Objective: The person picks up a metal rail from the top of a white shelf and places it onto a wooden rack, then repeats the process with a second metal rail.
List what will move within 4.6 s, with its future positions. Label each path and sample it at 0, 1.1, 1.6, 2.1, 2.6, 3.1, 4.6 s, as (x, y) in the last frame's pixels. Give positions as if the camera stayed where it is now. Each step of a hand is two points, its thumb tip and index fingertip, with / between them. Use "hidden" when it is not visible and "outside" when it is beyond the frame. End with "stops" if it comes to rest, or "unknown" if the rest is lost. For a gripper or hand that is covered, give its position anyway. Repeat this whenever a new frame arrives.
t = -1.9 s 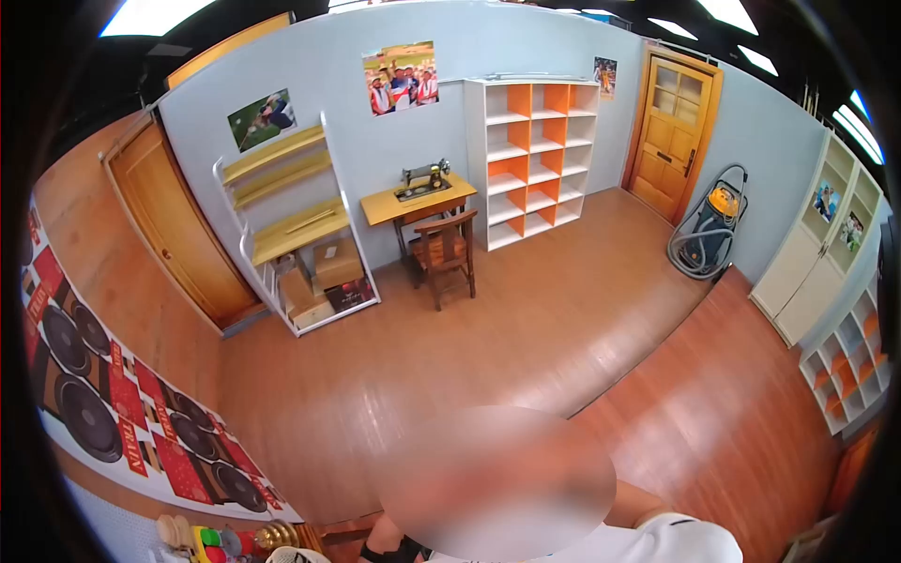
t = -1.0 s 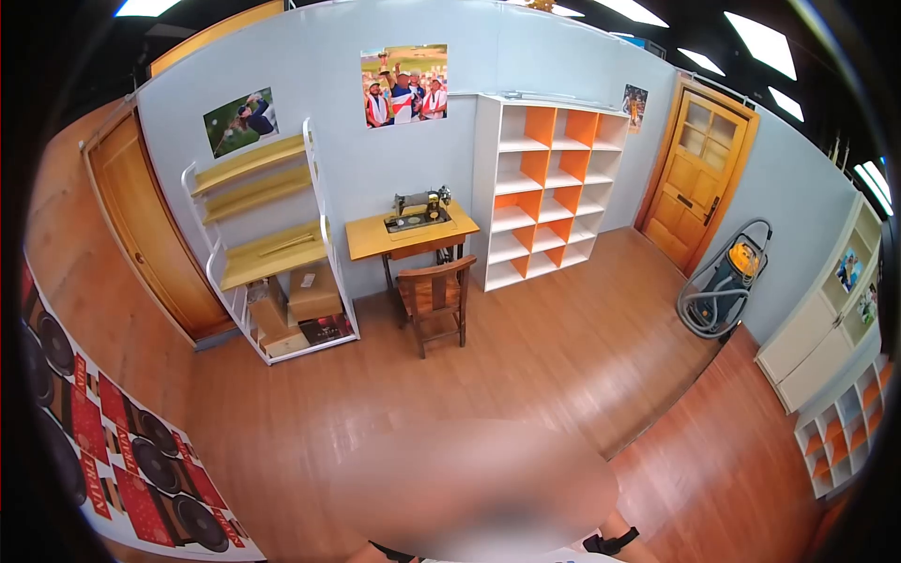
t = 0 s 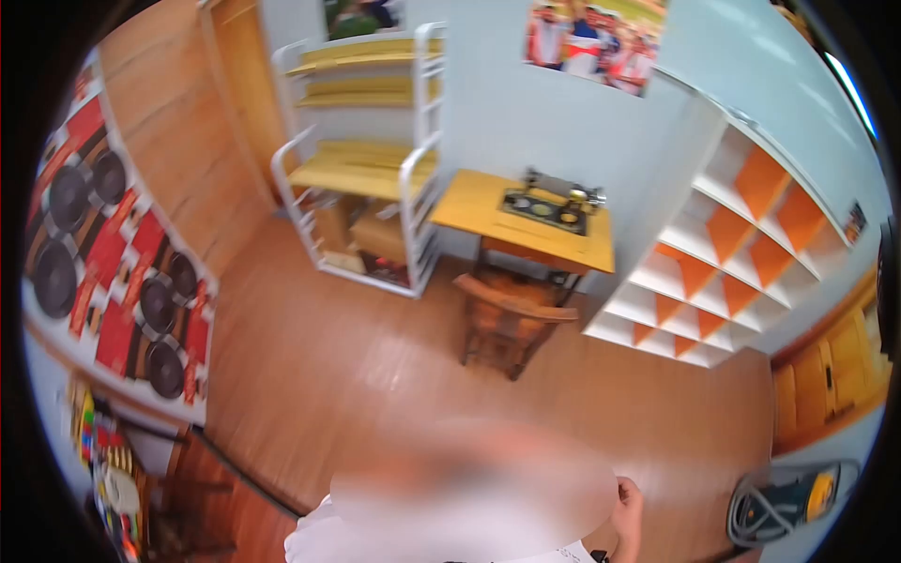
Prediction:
long silver metal rail: (743, 119) (743, 119) (744, 114) (740, 110) (768, 112) (745, 106) (734, 137)
left hand: (552, 450)/(554, 448) (708, 125)/(705, 124) (685, 83)/(688, 76) (688, 73)/(689, 71) (692, 50)/(693, 47) (638, 45)/(640, 41) (611, 158)/(604, 141)
right hand: (610, 488)/(607, 484) (782, 199)/(781, 198) (763, 119)/(764, 120) (755, 122)/(757, 120) (761, 120)/(763, 119) (758, 111)/(759, 112) (771, 141)/(763, 131)

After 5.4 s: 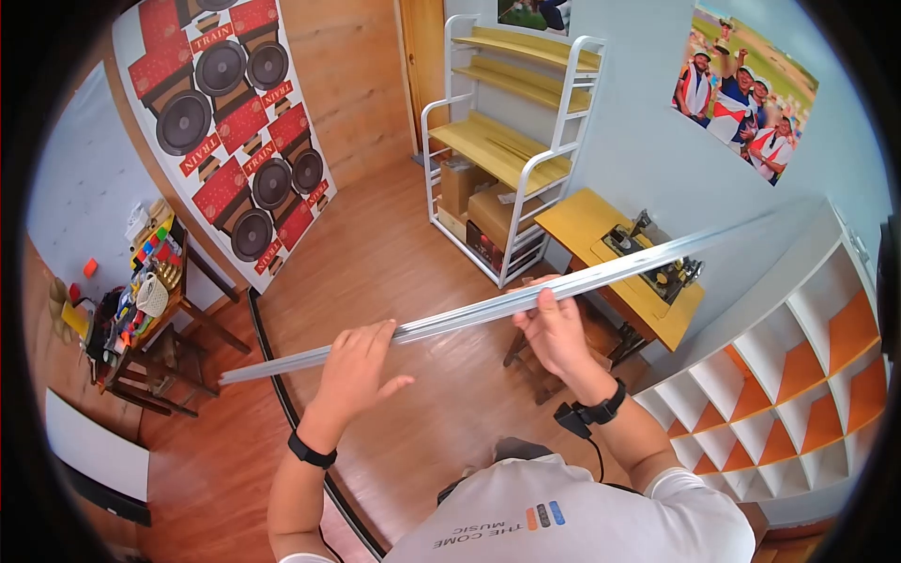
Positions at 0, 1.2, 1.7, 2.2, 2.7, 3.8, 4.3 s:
long silver metal rail: (500, 305) (396, 167) (450, 182) (483, 170) (478, 155) (476, 147) (473, 141)
left hand: (411, 378)/(390, 326) (368, 167)/(368, 156) (440, 166)/(450, 176) (475, 152)/(477, 154) (470, 141)/(474, 144) (452, 129)/(453, 135) (419, 114)/(418, 118)
right hand: (547, 289)/(537, 285) (462, 185)/(463, 185) (465, 199)/(466, 198) (483, 164)/(487, 164) (484, 156)/(484, 157) (486, 151)/(483, 151) (482, 143)/(478, 143)

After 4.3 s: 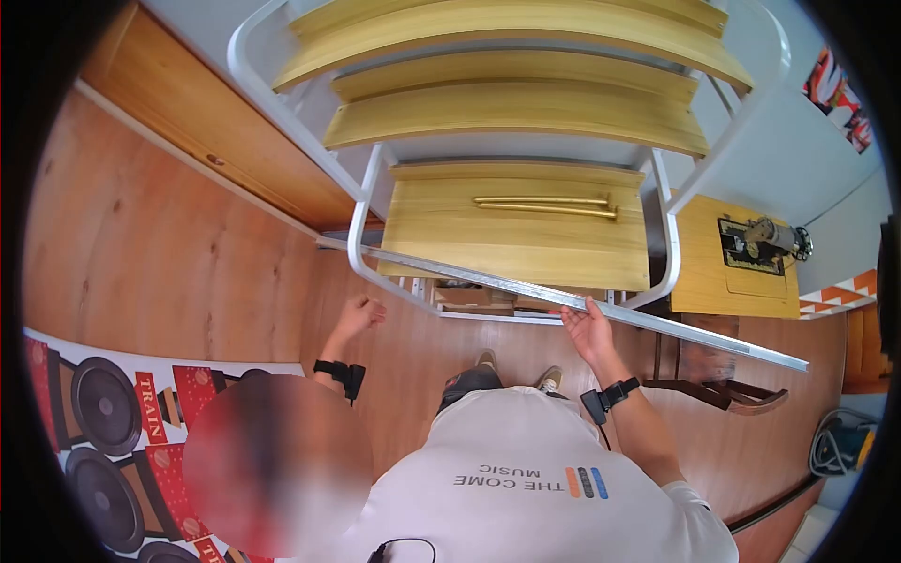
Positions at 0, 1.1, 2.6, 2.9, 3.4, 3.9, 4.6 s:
long silver metal rail: (563, 298) (469, 284) (461, 192) (440, 185) hidden hidden hidden
left hand: (376, 299)/(381, 305) (304, 227)/(310, 228) (316, 215)/(323, 216) (341, 199)/(345, 200) (357, 196)/(361, 198) (361, 193)/(369, 195) (373, 193)/(377, 193)
right hand: (589, 297)/(577, 298) (416, 259)/(406, 261) (491, 196)/(490, 200) (526, 181)/(527, 184) (537, 188)/(538, 187) (538, 163)/(535, 164) (500, 263)/(497, 262)

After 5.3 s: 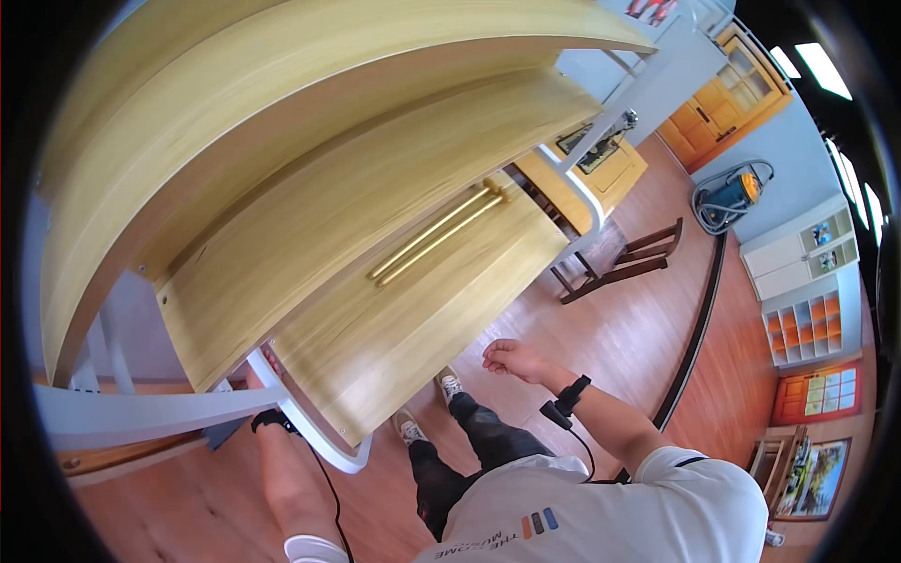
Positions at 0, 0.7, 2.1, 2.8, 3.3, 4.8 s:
long silver metal rail: hidden (373, 251) hidden (434, 244) (434, 244) hidden
left hand: (257, 348)/(261, 345) (255, 348)/(262, 348) (412, 536)/(419, 533) (431, 518)/(434, 515) (469, 484)/(468, 486) (741, 264)/(737, 265)
right hand: (488, 355)/(483, 357) (497, 371)/(492, 373) (433, 227)/(433, 225) (535, 361)/(534, 366) (641, 412)/(634, 421) (751, 296)/(750, 297)

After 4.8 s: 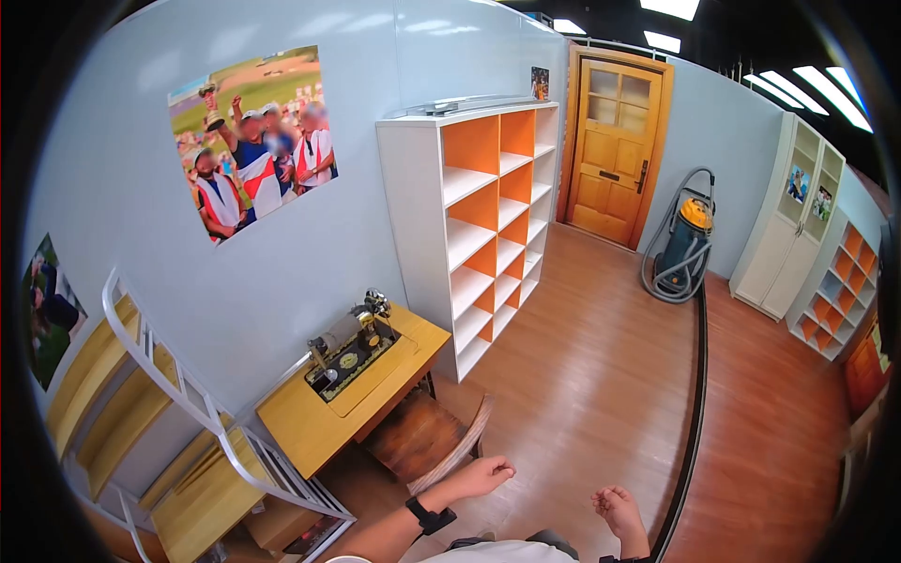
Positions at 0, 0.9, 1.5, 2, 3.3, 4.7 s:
left hand: (511, 473)/(512, 473) (560, 290)/(561, 293) (503, 170)/(501, 169) (469, 100)/(463, 97) (451, 93)/(447, 93) (463, 101)/(461, 100)
right hand: (607, 491)/(602, 494) (629, 289)/(626, 291) (558, 165)/(556, 166) (518, 97)/(515, 95) (497, 89)/(496, 88) (511, 105)/(510, 103)

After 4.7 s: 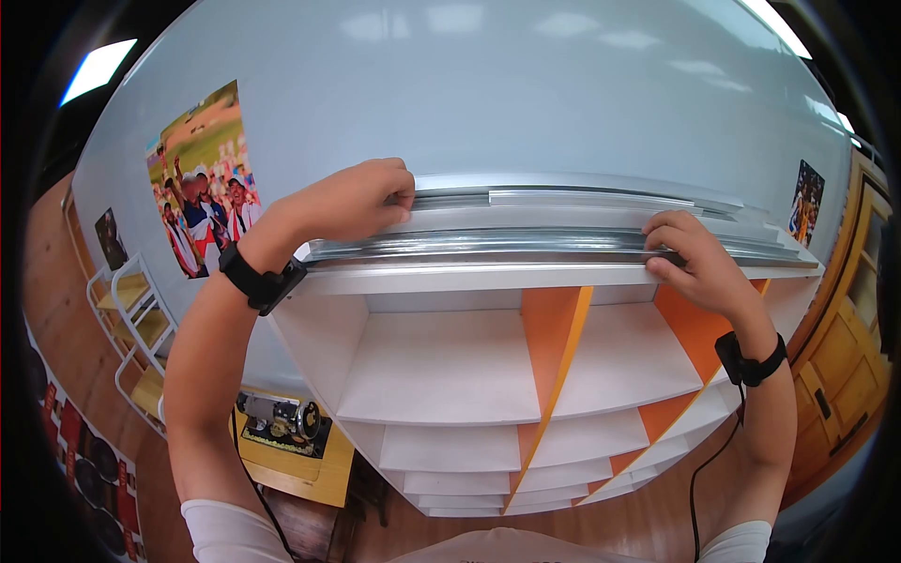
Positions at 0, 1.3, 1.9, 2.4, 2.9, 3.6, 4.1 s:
medium silver metal rail: (570, 197) (607, 148) (566, 186) stops
wide silver metal channel: (563, 246) (580, 242) (590, 251) (601, 245) (584, 248) (549, 238) (565, 243)
short silver metal rail: hidden hidden hidden hidden (505, 218) (488, 217) (476, 216)
left hand: (402, 215)/(398, 207) (458, 135)/(435, 142) (459, 248)/(440, 238) (441, 267)/(413, 242) (434, 256)/(421, 236) (420, 249)/(416, 227) (422, 249)/(416, 234)
right hand: (654, 266)/(660, 253) (655, 259)/(664, 255) (658, 265)/(663, 229) (668, 273)/(677, 222) (668, 261)/(675, 235) (653, 229)/(658, 231) (652, 253)/(658, 244)

